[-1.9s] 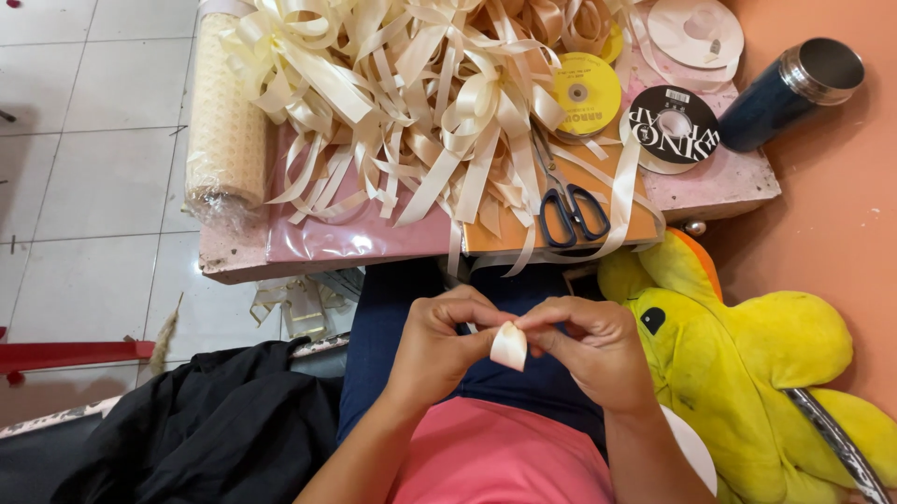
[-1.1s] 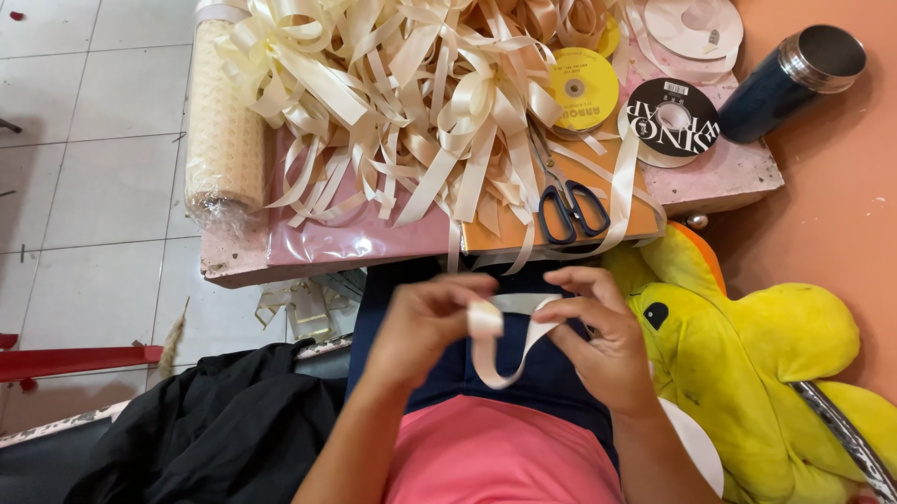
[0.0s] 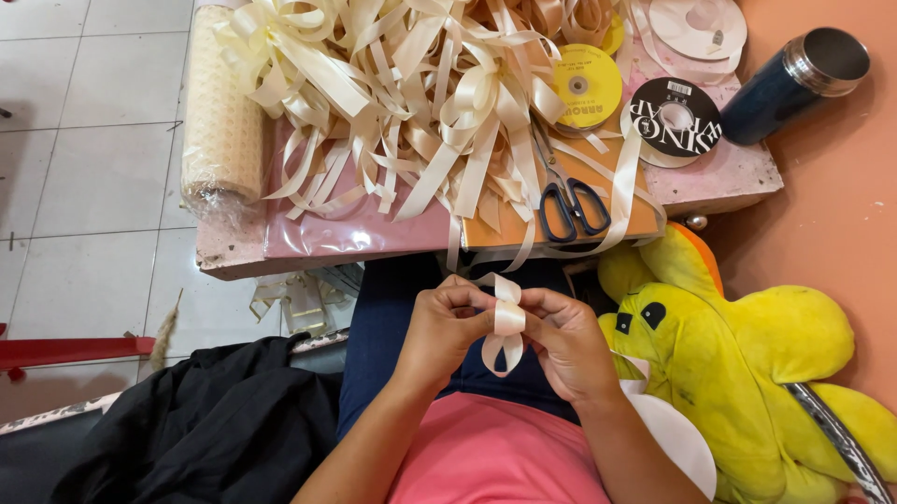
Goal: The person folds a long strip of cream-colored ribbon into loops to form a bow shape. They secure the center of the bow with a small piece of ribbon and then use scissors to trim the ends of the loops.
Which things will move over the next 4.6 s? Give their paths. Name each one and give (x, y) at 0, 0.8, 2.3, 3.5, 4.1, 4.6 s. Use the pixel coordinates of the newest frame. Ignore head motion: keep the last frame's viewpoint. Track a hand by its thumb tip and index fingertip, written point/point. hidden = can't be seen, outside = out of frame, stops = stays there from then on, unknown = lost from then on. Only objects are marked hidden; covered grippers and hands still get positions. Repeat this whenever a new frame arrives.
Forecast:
cream satin ribbon bow: (507, 321) (509, 330) (485, 333) (479, 286) (474, 293) (465, 290)
left hand: (510, 314)/(503, 307) (506, 325)/(505, 314) (477, 321)/(471, 328) (481, 282)/(475, 275) (482, 289)/(476, 284) (474, 286)/(469, 286)
right hand: (513, 311)/(511, 302) (512, 320)/(514, 310) (477, 312)/(492, 311) (481, 275)/(483, 271) (484, 288)/(488, 277) (477, 285)/(475, 295)

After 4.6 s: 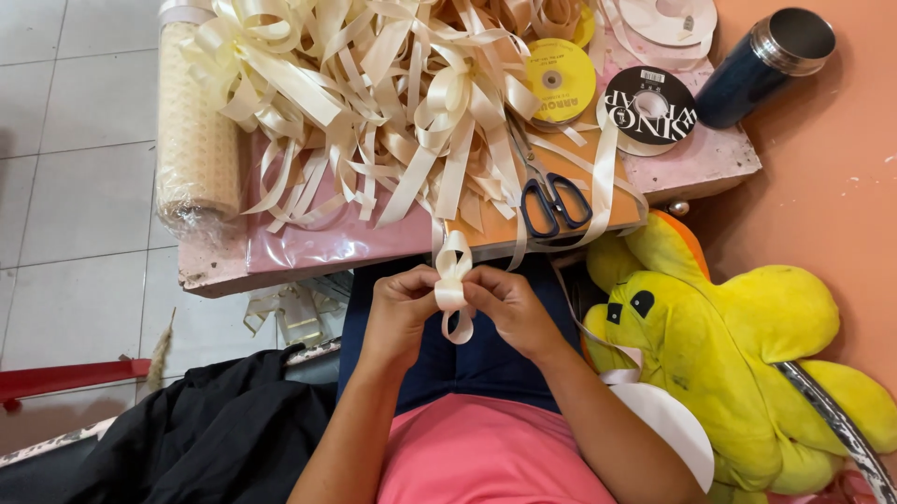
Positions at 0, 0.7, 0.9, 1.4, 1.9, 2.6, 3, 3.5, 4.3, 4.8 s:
cream satin ribbon bow: (450, 293) (424, 288) (428, 303) (458, 341) (464, 314) (455, 309) (459, 301) (465, 301) (481, 317) (469, 323)
left hand: (459, 288)/(453, 289) (435, 281)/(441, 282) (442, 297)/(446, 292) (476, 347)/(478, 331) (477, 310)/(480, 301) (465, 301)/(469, 297) (466, 302)/(471, 295) (471, 294)/(473, 289) (478, 310)/(479, 306) (480, 322)/(481, 319)
right hand: (461, 286)/(460, 296) (465, 304)/(463, 308) (469, 333)/(461, 331) (482, 359)/(473, 356) (473, 329)/(479, 324) (464, 304)/(461, 307) (469, 275)/(465, 270) (487, 289)/(484, 285) (483, 308)/(494, 287) (487, 324)/(486, 304)

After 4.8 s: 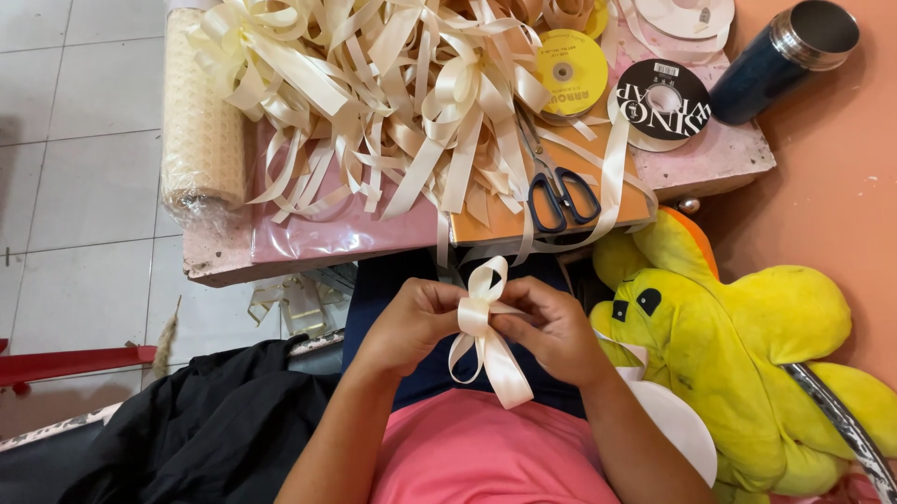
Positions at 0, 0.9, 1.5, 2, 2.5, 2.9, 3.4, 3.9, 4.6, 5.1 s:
cream satin ribbon bow: (475, 316) (477, 346) (480, 298) (490, 298) (483, 313) (485, 336) (460, 331) (459, 296) (480, 304) (483, 308)
left hand: (487, 316)/(488, 313) (489, 349)/(489, 346) (490, 299)/(491, 294) (478, 293)/(486, 291) (487, 314)/(482, 309) (496, 337)/(495, 337) (472, 335)/(474, 331) (452, 296)/(465, 291) (490, 303)/(493, 295) (471, 306)/(486, 304)
right hand: (494, 317)/(493, 298) (567, 239)/(578, 240) (490, 296)/(496, 279) (497, 300)/(502, 285) (502, 309)/(514, 265) (520, 266)/(525, 231) (493, 364)/(482, 365) (526, 333)/(541, 314) (493, 290)/(505, 289) (492, 308)/(498, 294)

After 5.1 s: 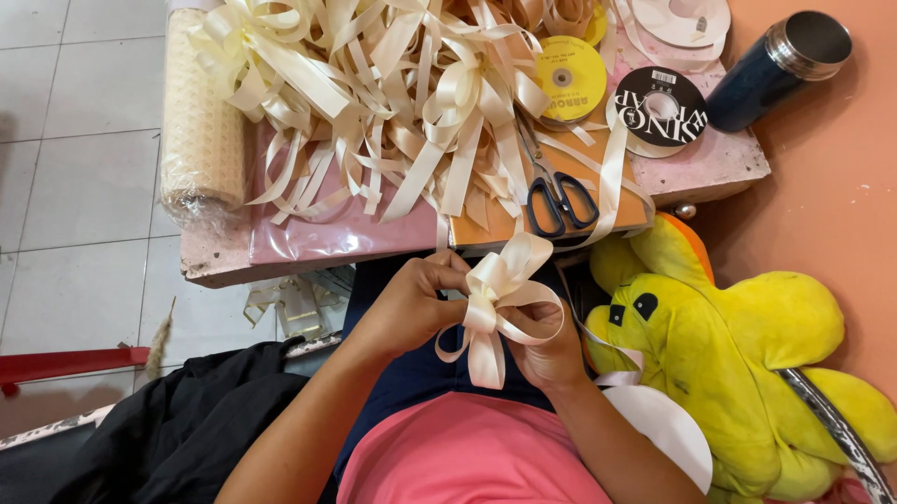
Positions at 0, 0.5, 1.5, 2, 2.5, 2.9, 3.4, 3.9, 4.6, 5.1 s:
cream satin ribbon bow: (484, 311) (497, 305) (466, 301) (398, 270) (437, 298) (461, 317) (401, 252) (517, 296) (518, 299) (513, 310)
left hand: (473, 309)/(488, 306) (474, 299)/(485, 301) (480, 308)/(486, 296) (410, 283)/(418, 264) (448, 307)/(459, 292) (472, 313)/(486, 309) (407, 262)/(430, 234) (528, 297)/(530, 293) (528, 297)/(529, 292) (505, 304)/(515, 304)
right hand: (492, 310)/(498, 297) (510, 303)/(512, 301) (489, 348)/(498, 306) (548, 330)/(539, 326) (713, 415)/(708, 322) (504, 345)/(490, 337) (500, 384)/(495, 383) (530, 281)/(532, 270) (554, 271)/(553, 272) (525, 306)/(531, 298)

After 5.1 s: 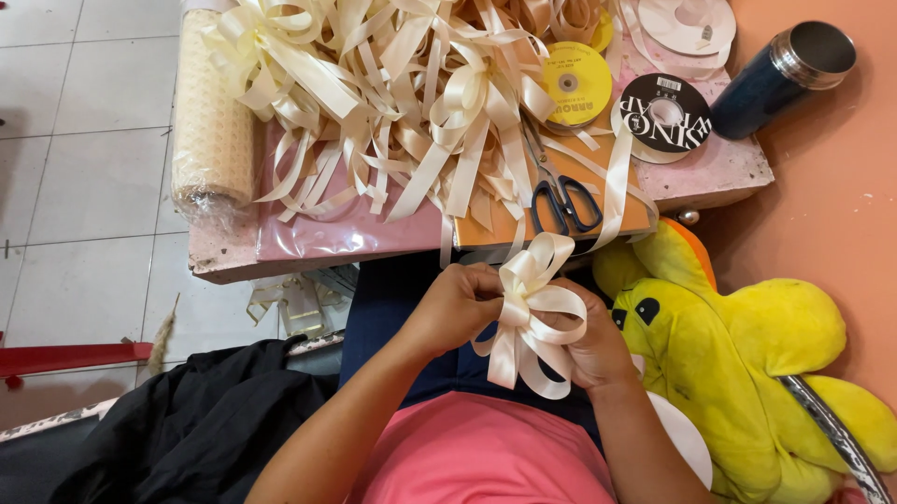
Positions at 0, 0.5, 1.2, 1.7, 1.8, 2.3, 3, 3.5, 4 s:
cream satin ribbon bow: (517, 311) (522, 302) (500, 291) (480, 291) (475, 299) (478, 333) (471, 341) (475, 325) (467, 319)
left hand: (510, 305)/(519, 305) (503, 295)/(512, 300) (503, 291)/(509, 284) (475, 292)/(470, 301) (482, 308)/(484, 309) (479, 334)/(489, 336) (463, 337)/(476, 345) (493, 326)/(502, 318) (483, 324)/(489, 319)
right hand: (530, 308)/(536, 299) (526, 301)/(530, 306) (542, 305)/(531, 287) (510, 407)/(504, 396) (529, 406)/(513, 380) (512, 337)/(506, 339) (679, 319)/(723, 284) (589, 285)/(597, 291) (513, 300)/(512, 288)

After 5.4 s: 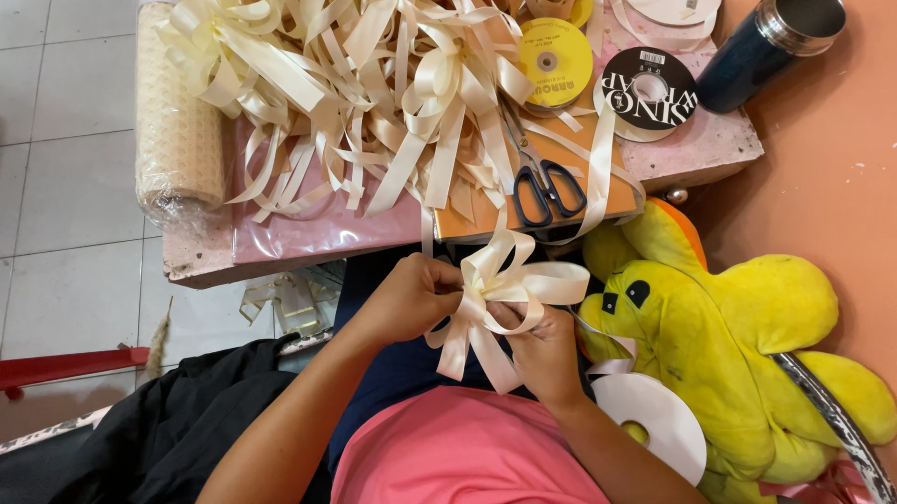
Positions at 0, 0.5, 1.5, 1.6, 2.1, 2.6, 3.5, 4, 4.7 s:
cream satin ribbon bow: (476, 298) (485, 300) (487, 335) (499, 360) (452, 297) (395, 229) (457, 312) (412, 247) (420, 448)
left hand: (454, 299)/(479, 299) (464, 299)/(475, 301) (472, 338)/(486, 343) (480, 356)/(484, 364) (444, 299)/(473, 299) (377, 228)/(370, 236) (441, 308)/(464, 318) (401, 259)/(425, 256) outside
right hand: (487, 301)/(483, 309) (484, 303)/(497, 279) (574, 254)/(565, 237) (563, 245)/(568, 222) (511, 344)/(500, 261) (519, 348)/(521, 343) (474, 330)/(478, 329) (487, 339)/(489, 347) (618, 288)/(612, 280)

